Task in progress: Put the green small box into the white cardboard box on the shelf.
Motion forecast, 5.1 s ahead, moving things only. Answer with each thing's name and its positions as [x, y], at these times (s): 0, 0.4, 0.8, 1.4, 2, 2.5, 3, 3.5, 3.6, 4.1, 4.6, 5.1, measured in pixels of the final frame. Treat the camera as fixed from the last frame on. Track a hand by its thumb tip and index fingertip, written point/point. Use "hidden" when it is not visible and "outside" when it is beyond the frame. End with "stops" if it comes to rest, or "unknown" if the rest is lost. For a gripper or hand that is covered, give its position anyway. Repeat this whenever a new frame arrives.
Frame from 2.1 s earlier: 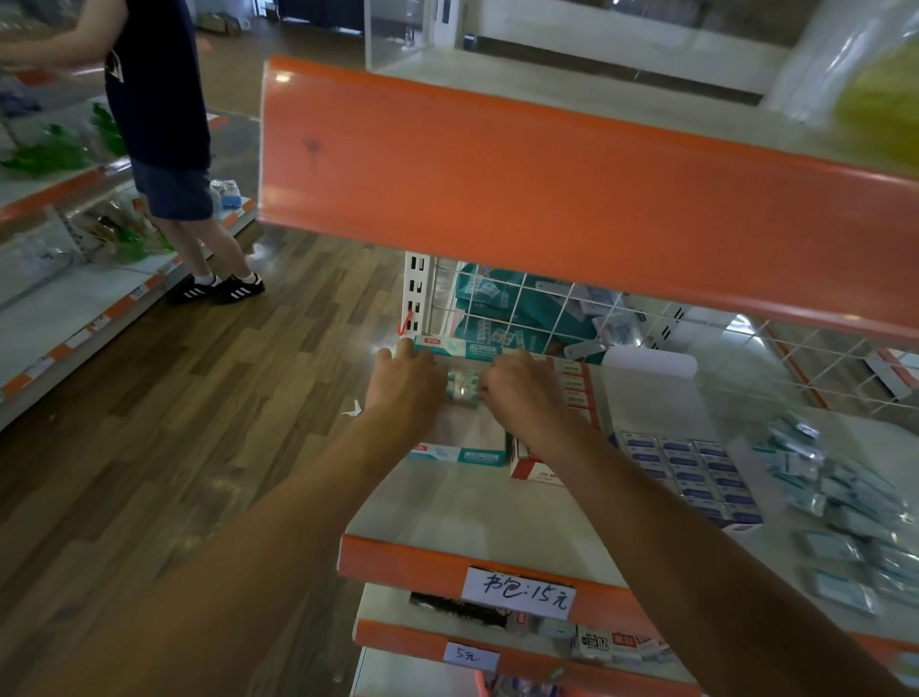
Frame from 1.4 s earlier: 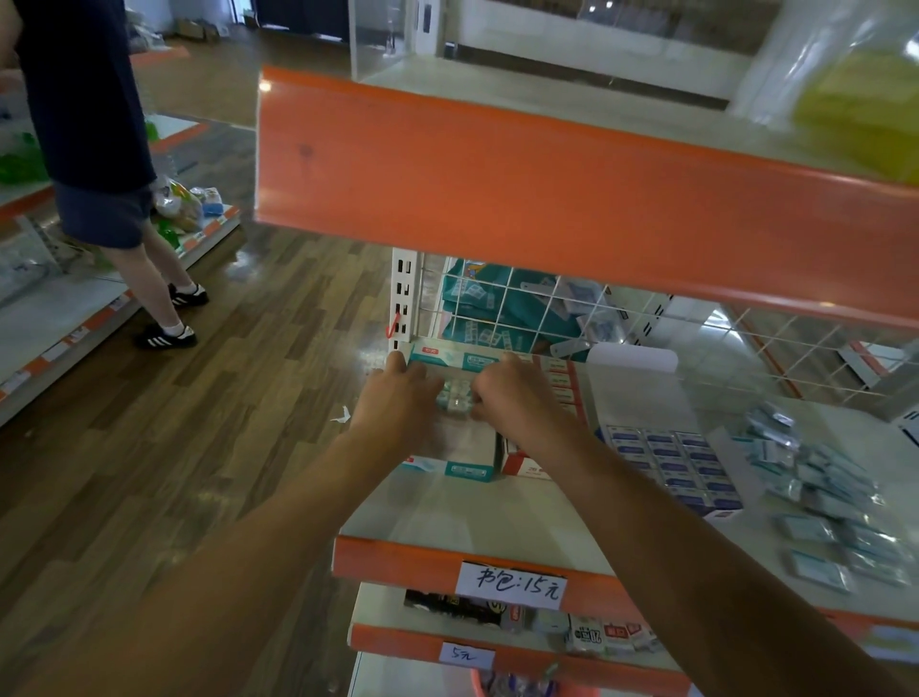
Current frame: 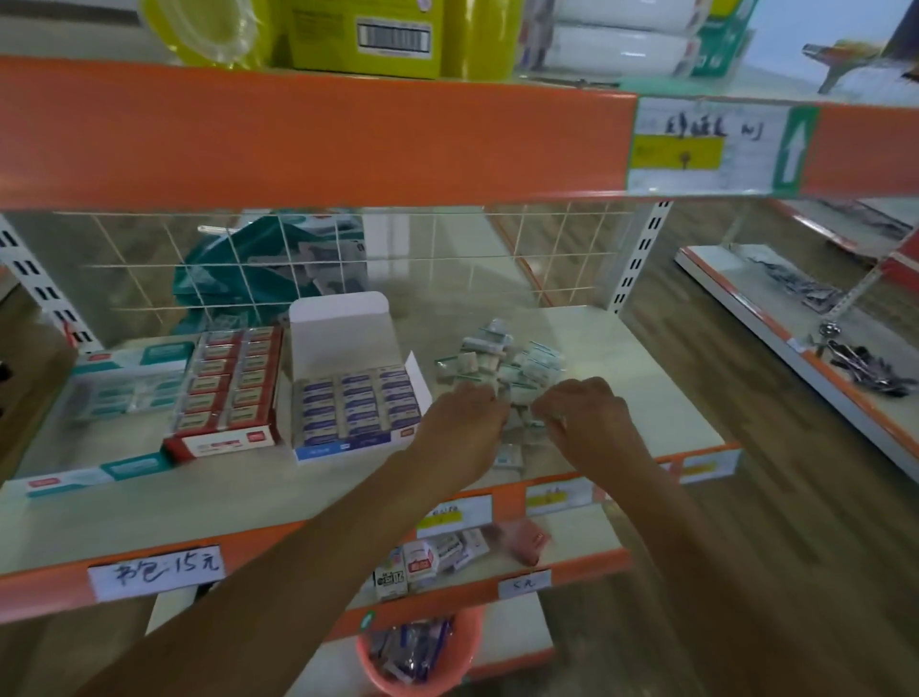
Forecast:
small green box: hidden [502, 412] [467, 381] [349, 365] [209, 376] [98, 410] [104, 426] [121, 419] [123, 419] [99, 421] stops
small green box: hidden [544, 413] [522, 371] [411, 354] [265, 363] [141, 405] [152, 415] [154, 412] [154, 412] [139, 413] [150, 416] [150, 416]
left hand: [493, 429]/[498, 411] [496, 412]/[498, 398] [478, 385]/[477, 367] [345, 380]/[333, 347] [192, 392]/[175, 369] [69, 428]/[58, 405] [68, 428]/[71, 409] [88, 417]/[91, 410] [88, 417]/[93, 408] [50, 422]/[69, 417] [178, 440]/[192, 430] [451, 464]/[451, 445]
right hand: [555, 429]/[543, 427] [551, 413]/[550, 390] [510, 377]/[507, 346] [401, 371]/[411, 347] [256, 376]/[269, 358] [138, 417]/[145, 405] [133, 420]/[143, 406] [131, 410]/[146, 403] [133, 409]/[146, 402] [119, 400]/[128, 394] [261, 409]/[263, 377] [501, 433]/[501, 404]

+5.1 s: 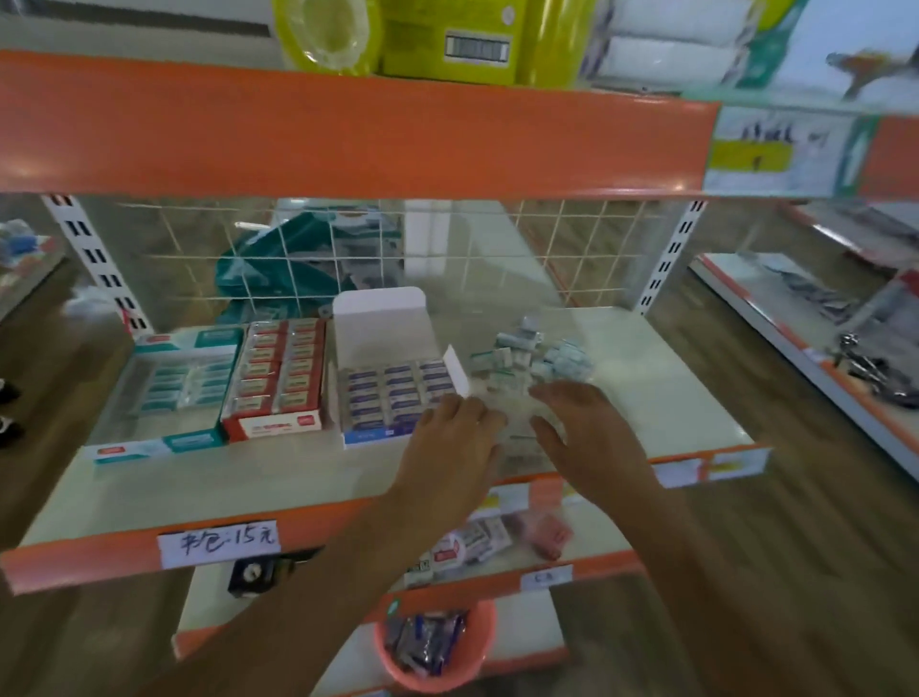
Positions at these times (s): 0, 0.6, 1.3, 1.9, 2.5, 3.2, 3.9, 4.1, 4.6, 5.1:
small green box: [531, 444] [533, 441] [527, 426] [427, 389] [173, 384] [150, 413] [159, 416] [161, 415] [157, 417] [153, 419]
small green box: [575, 432] [570, 434] [582, 424] [494, 371] [251, 369] [180, 405] [195, 408] [192, 408] [199, 410] [205, 412]
left hand: [494, 451]/[492, 433] [539, 449]/[525, 422] [538, 440]/[533, 418] [439, 408]/[429, 374] [198, 394]/[186, 362] [144, 406]/[147, 393] [151, 409]/[156, 408] [156, 412]/[158, 406] [224, 354]/[226, 353] [463, 356]/[459, 362]
right hand: [540, 424]/[539, 397] [565, 453]/[572, 427] [573, 429]/[584, 411] [498, 391]/[506, 360] [255, 378]/[249, 349] [187, 409]/[191, 392] [192, 405]/[203, 397] [193, 410]/[199, 398] [254, 354]/[264, 336] [494, 378]/[493, 364]

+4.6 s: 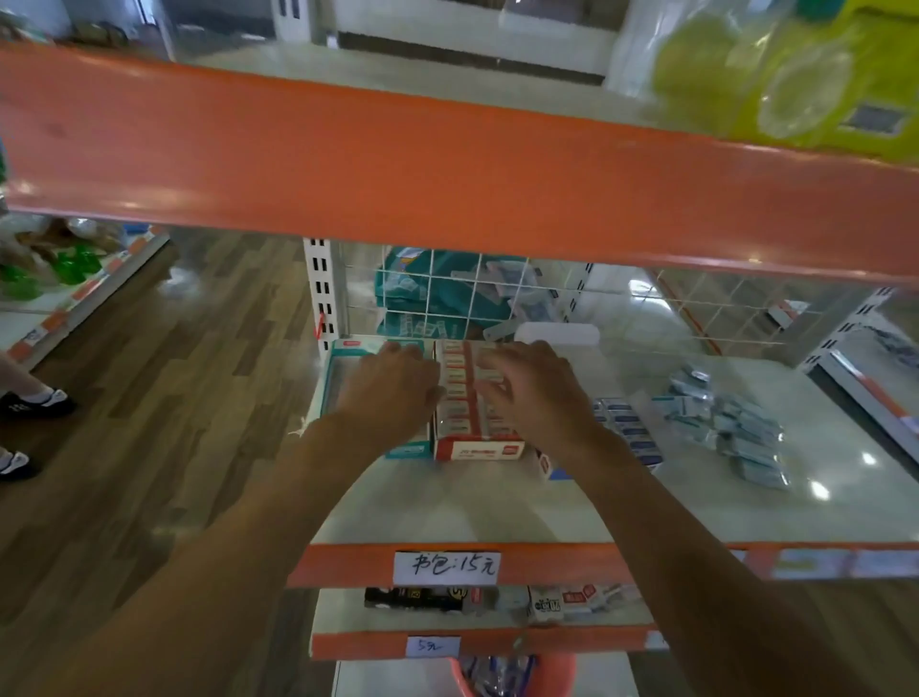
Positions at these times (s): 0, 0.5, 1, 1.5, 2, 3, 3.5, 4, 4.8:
small green box: hidden hidden hidden [758, 436] [686, 395] [389, 390] [353, 427] [361, 435] [373, 434]
small green box: [764, 476] [764, 467] [765, 460] [774, 446] [726, 400] [424, 392] [397, 425] [403, 431] [408, 431]
left hand: [450, 375]/[441, 372] [689, 408]/[671, 411] [701, 438]/[711, 421] [734, 445]/[735, 443] [668, 410]/[680, 377] [382, 386]/[387, 377] [354, 411]/[355, 400] [357, 419]/[356, 411] [380, 408]/[358, 398]
right hand: [476, 379]/[478, 360] [698, 430]/[691, 414] [770, 475]/[768, 471] [767, 452]/[769, 455] [717, 400]/[712, 369] [435, 384]/[444, 379] [405, 409]/[403, 407] [402, 415]/[402, 417] [392, 415]/[401, 405]

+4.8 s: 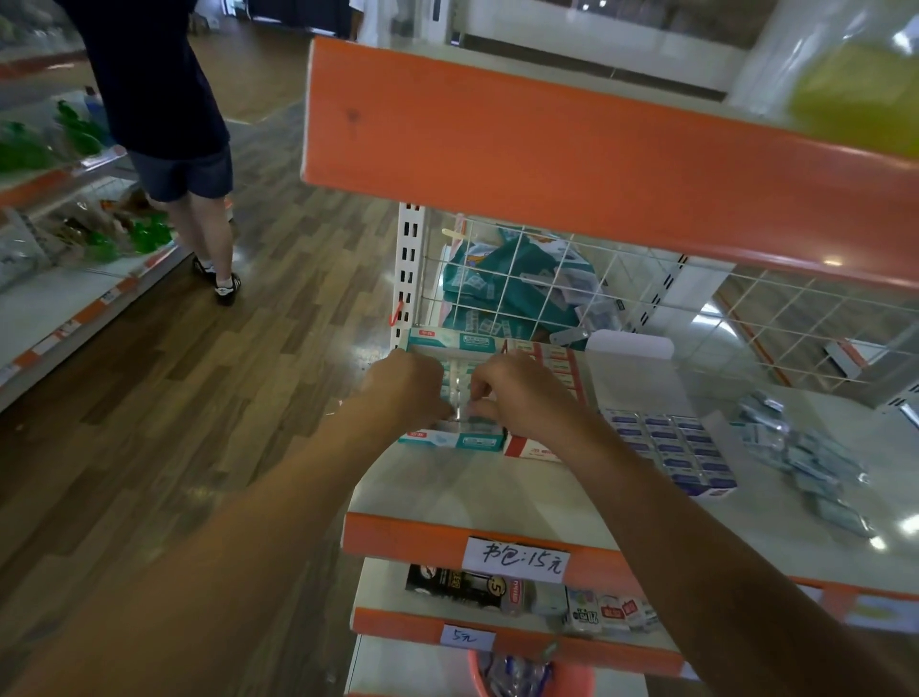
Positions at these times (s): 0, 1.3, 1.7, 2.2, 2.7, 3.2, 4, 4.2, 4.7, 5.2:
small green box: hidden hidden [836, 508] [825, 457] [764, 421] [673, 406] [478, 369] [458, 364] [446, 360] [447, 357]
small green box: hidden [843, 511] [854, 533] [872, 480] [830, 413] [721, 387] [522, 372] [499, 366] [474, 361] [470, 360]
left hand: [453, 398]/[430, 387] [853, 510]/[831, 495] [829, 515]/[811, 492] [829, 475]/[808, 469] [783, 460]/[778, 422] [674, 425]/[674, 390] [476, 367]/[480, 349] [453, 367]/[455, 344] [437, 355]/[435, 357] [438, 371]/[440, 353]
right hand: [466, 407]/[473, 398] [841, 520]/[825, 513] [853, 552]/[850, 526] [845, 489]/[844, 463] [821, 418]/[818, 382] [714, 396]/[723, 371] [516, 378]/[514, 351] [491, 364]/[498, 353] [471, 360]/[476, 353] [470, 360]/[470, 353]

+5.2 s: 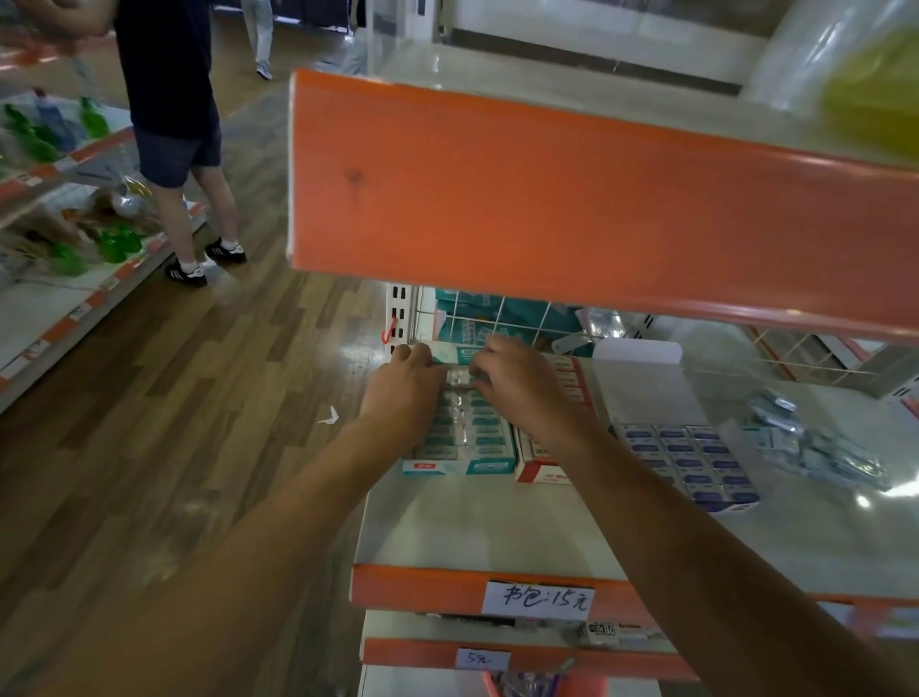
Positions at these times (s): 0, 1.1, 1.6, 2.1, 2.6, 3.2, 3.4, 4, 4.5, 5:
small green box: [472, 378] hidden [486, 391] [486, 391] [486, 391] [486, 391] [486, 391] hidden hidden hidden
small green box: hidden hidden hidden hidden [801, 463] [743, 421] [700, 402] [529, 394] [454, 390] [439, 399]
small green box: hidden hidden hidden hidden [786, 454] [756, 410] [727, 395] [577, 388] [491, 399] [473, 405]
left hand: [439, 393]/[440, 372] [536, 386]/[535, 366] [746, 428]/[738, 409] [780, 468]/[773, 461] [803, 483]/[793, 459] [746, 435]/[752, 395] [706, 432]/[706, 394] [529, 407]/[533, 384] [432, 395]/[449, 379] [416, 404]/[428, 385]
right hand: [473, 379]/[472, 370] [559, 374]/[559, 361] [777, 443]/[766, 421] [831, 493]/[794, 487] [807, 456]/[793, 440] [770, 435]/[768, 415] [731, 426]/[726, 374] [563, 402]/[578, 382] [490, 406]/[500, 392] [466, 414]/[474, 402]

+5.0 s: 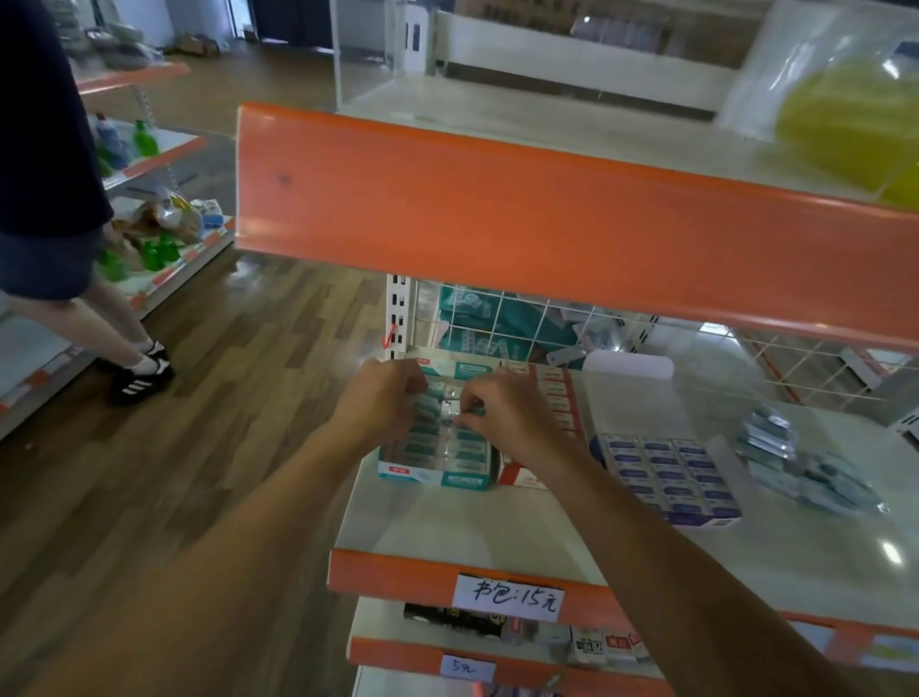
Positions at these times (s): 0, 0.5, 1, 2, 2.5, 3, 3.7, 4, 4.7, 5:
small green box: hidden hidden hidden hidden [786, 468] [823, 501] [680, 418] [574, 389] [418, 399] [423, 419]
small green box: hidden hidden hidden hidden [855, 527] [893, 523] [741, 428] [630, 399] [464, 406] [460, 426]
left hand: [407, 404]/[419, 387] [422, 400]/[428, 401] [431, 403]/[438, 393] [791, 493]/[785, 463] [792, 509]/[790, 487] [835, 508]/[827, 481] [661, 431]/[673, 406] [571, 404]/[574, 382] [405, 389]/[414, 374] [410, 403]/[420, 391]
right hand: [454, 416]/[462, 405] [457, 409]/[461, 406] [464, 403]/[462, 405] [838, 517]/[821, 497] [854, 547]/[851, 520] [870, 523]/[882, 481] [726, 440]/[756, 426] [619, 411]/[641, 397] [464, 412]/[479, 405] [459, 430]/[473, 423]

